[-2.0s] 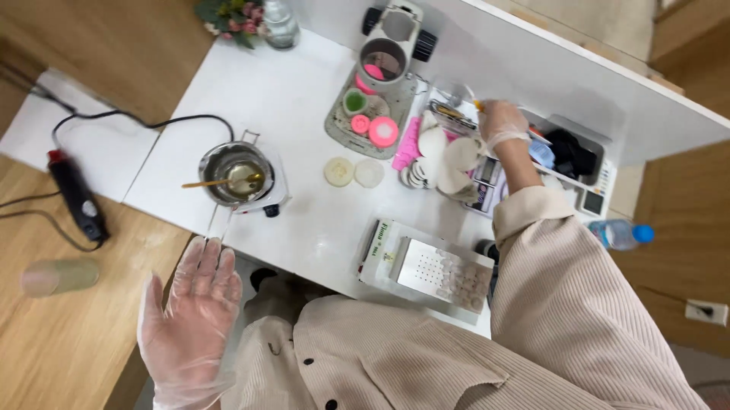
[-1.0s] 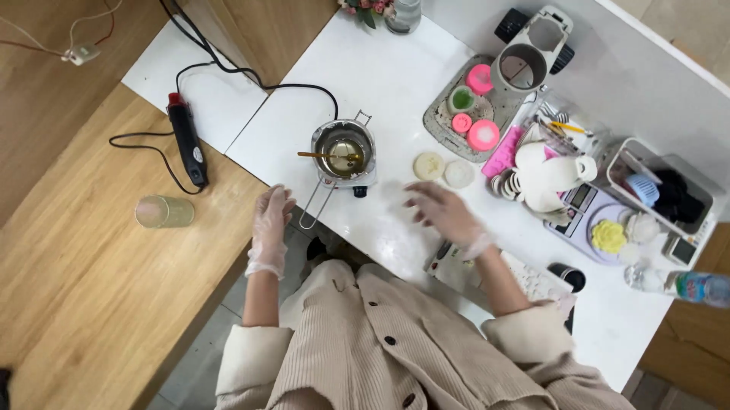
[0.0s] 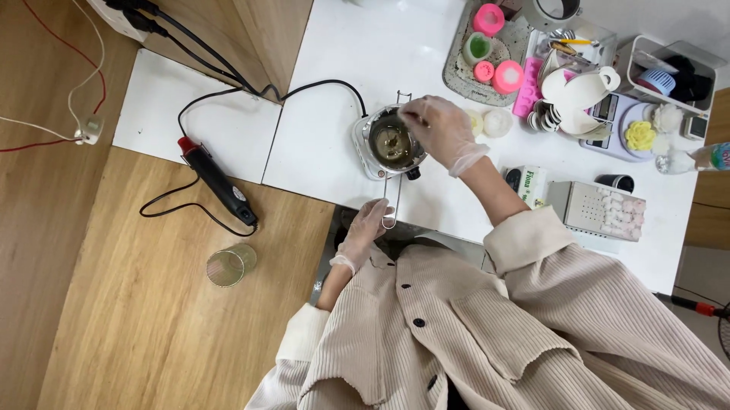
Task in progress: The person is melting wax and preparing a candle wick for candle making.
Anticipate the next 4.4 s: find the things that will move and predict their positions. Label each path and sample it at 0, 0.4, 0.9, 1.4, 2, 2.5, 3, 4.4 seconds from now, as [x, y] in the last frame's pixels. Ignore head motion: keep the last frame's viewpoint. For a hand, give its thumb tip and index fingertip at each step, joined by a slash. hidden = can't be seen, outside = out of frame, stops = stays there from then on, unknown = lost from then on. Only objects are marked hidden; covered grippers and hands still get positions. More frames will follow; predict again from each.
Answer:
gold metal spoon: [398, 128] [405, 127] [400, 146] [396, 146] [398, 142] [400, 141] [404, 141] [399, 151]
left hand: [383, 202]/[387, 202] [388, 207]/[394, 204] [375, 207]/[376, 204] [360, 192]/[357, 185] [368, 157]/[361, 167] [381, 144]/[372, 161] [386, 142]/[375, 145] [398, 137]/[393, 136]
right hand: [403, 119]/[406, 112] [435, 113]/[435, 116] [434, 120]/[433, 129] [432, 121]/[428, 129] [440, 121]/[432, 126] [448, 120]/[439, 125] [455, 120]/[446, 124] [446, 131]/[441, 136]

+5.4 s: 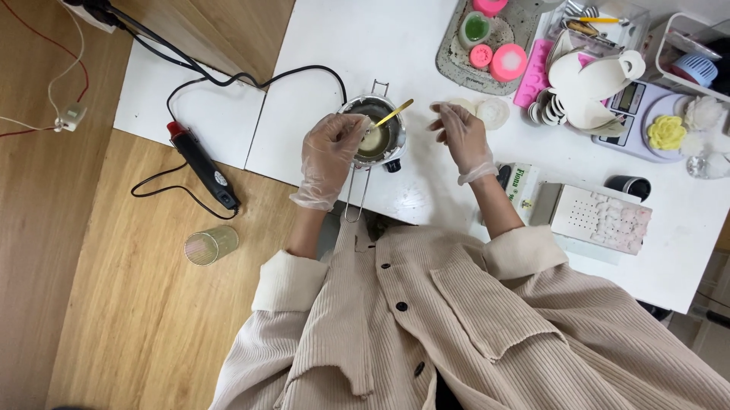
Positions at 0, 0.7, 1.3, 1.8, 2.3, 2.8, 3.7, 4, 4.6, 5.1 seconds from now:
white candle wick with metal tab: [367, 132] [370, 129] [393, 129] [393, 127] [395, 126] [395, 123] [392, 125] [394, 124] [397, 123] [548, 85]
left hand: [366, 126]/[364, 120] [375, 121]/[373, 118] [392, 118]/[384, 117] [392, 115]/[385, 115] [397, 115]/[390, 115] [395, 116]/[387, 112] [399, 112]/[389, 117] [420, 119]/[411, 119] [401, 110]/[391, 112] [558, 62]/[546, 60]
right hand: [444, 106]/[432, 111] [475, 165]/[460, 165] [489, 168]/[471, 167] [485, 166]/[467, 164] [475, 170]/[459, 170] [476, 170]/[460, 169] [482, 164]/[461, 164] [478, 165]/[459, 165] [478, 171]/[460, 172] [524, 180]/[500, 179]

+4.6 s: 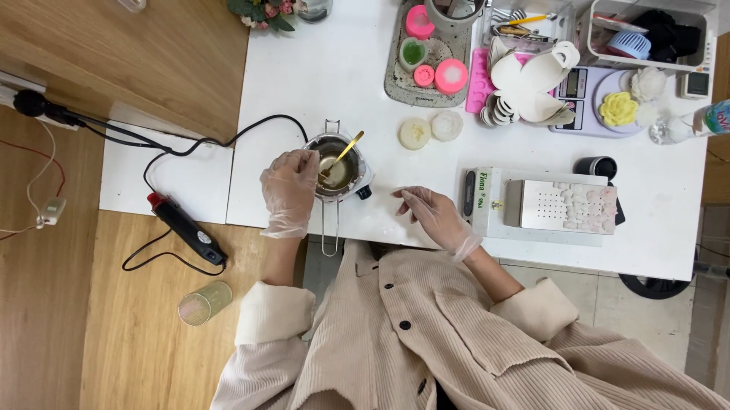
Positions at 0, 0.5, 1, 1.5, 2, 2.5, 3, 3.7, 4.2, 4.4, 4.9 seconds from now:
white candle wick with metal tab: [321, 169] [427, 108] [509, 58] [589, 9] outside outside [420, 300] [250, 374] [216, 284] [258, 230] [302, 196]
left hand: [319, 156]/[313, 159] [428, 87]/[419, 86] outside outside outside outside [393, 251]/[413, 234] [182, 370]/[229, 310] [186, 275]/[204, 244] [248, 223]/[254, 204] [303, 186]/[304, 181]
right hand: [407, 194]/[396, 197] [448, 193]/[432, 195] [484, 191]/[461, 197] [493, 192]/[474, 193] [493, 189]/[471, 193] [466, 202]/[441, 201] [436, 275]/[453, 188] [304, 369]/[301, 320] [354, 289]/[369, 241] [363, 291]/[374, 246] [388, 280]/[393, 245]

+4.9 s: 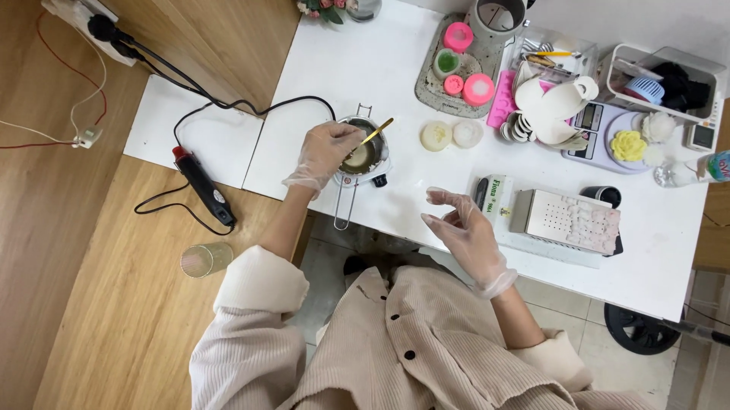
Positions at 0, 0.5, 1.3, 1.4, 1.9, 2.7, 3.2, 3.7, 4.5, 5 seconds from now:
white candle wick with metal tab: [358, 148] [358, 151] [280, 137] [268, 135] [195, 122] [135, 94] [157, 100] [185, 123] [262, 138] [268, 136]
black heat gun with red nozzle: [204, 187] [204, 187] [204, 187] [204, 187] [207, 190] [270, 90] [269, 42] [264, 42] [245, 61] [252, 62]
left hand: [363, 137]/[361, 137] [361, 141]/[355, 142] [255, 127]/[257, 118] [233, 123]/[233, 112] [196, 110]/[193, 99] [124, 73]/[114, 70] [138, 85]/[135, 77] [174, 114]/[175, 109] [256, 139]/[256, 135] [261, 135]/[263, 132]
right hand: [427, 221]/[433, 197] [453, 202]/[450, 182] [260, 268]/[256, 259] [246, 249]/[235, 233] [239, 188]/[224, 189] [272, 51]/[274, 39] outside outside/[238, 16] [204, 33]/[212, 43] [216, 34]/[223, 40]

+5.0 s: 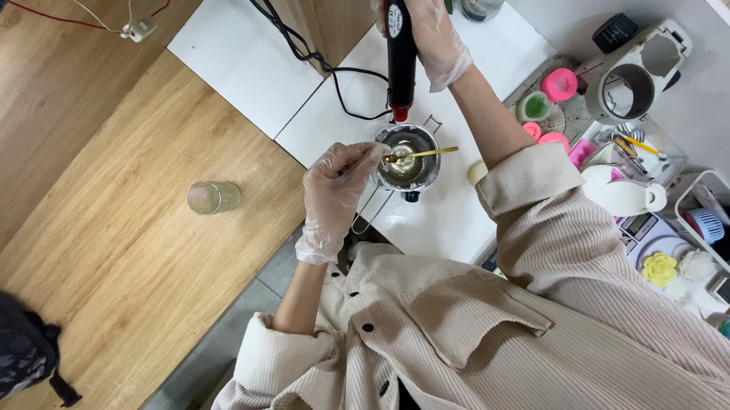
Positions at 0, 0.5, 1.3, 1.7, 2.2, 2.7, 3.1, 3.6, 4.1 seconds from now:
black heat gun with red nozzle: [400, 55] [399, 55] [399, 58] [398, 58] [398, 60] [400, 58] [409, 59] [424, 55] [437, 56]
right hand: [384, 6]/[383, 13] outside/[379, 13] outside/[377, 23] outside/[379, 27] outside/[380, 28] [389, 1]/[376, 20] outside/[391, 19] outside/[413, 12] outside/[434, 16]

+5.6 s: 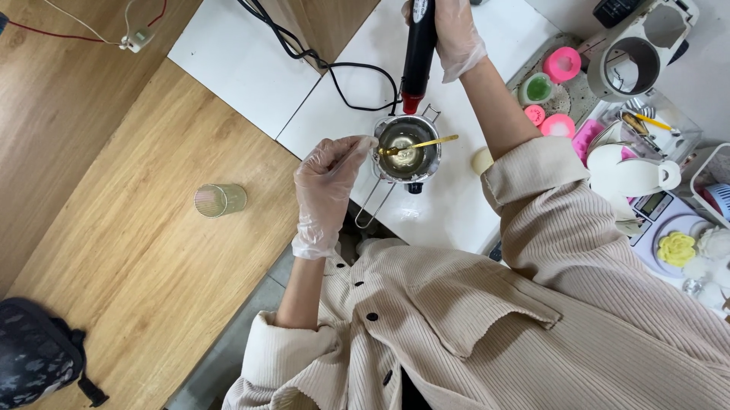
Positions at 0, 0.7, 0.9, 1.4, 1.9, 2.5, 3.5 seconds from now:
black heat gun with red nozzle: [419, 48] [400, 49] [390, 50] [358, 59] [351, 65] [350, 68] [340, 73]
right hand: outside/[415, 4] outside/[385, 8] outside/[374, 11] outside/[330, 24] [320, 12]/[318, 18] [315, 13]/[310, 20] [305, 28]/[293, 5]

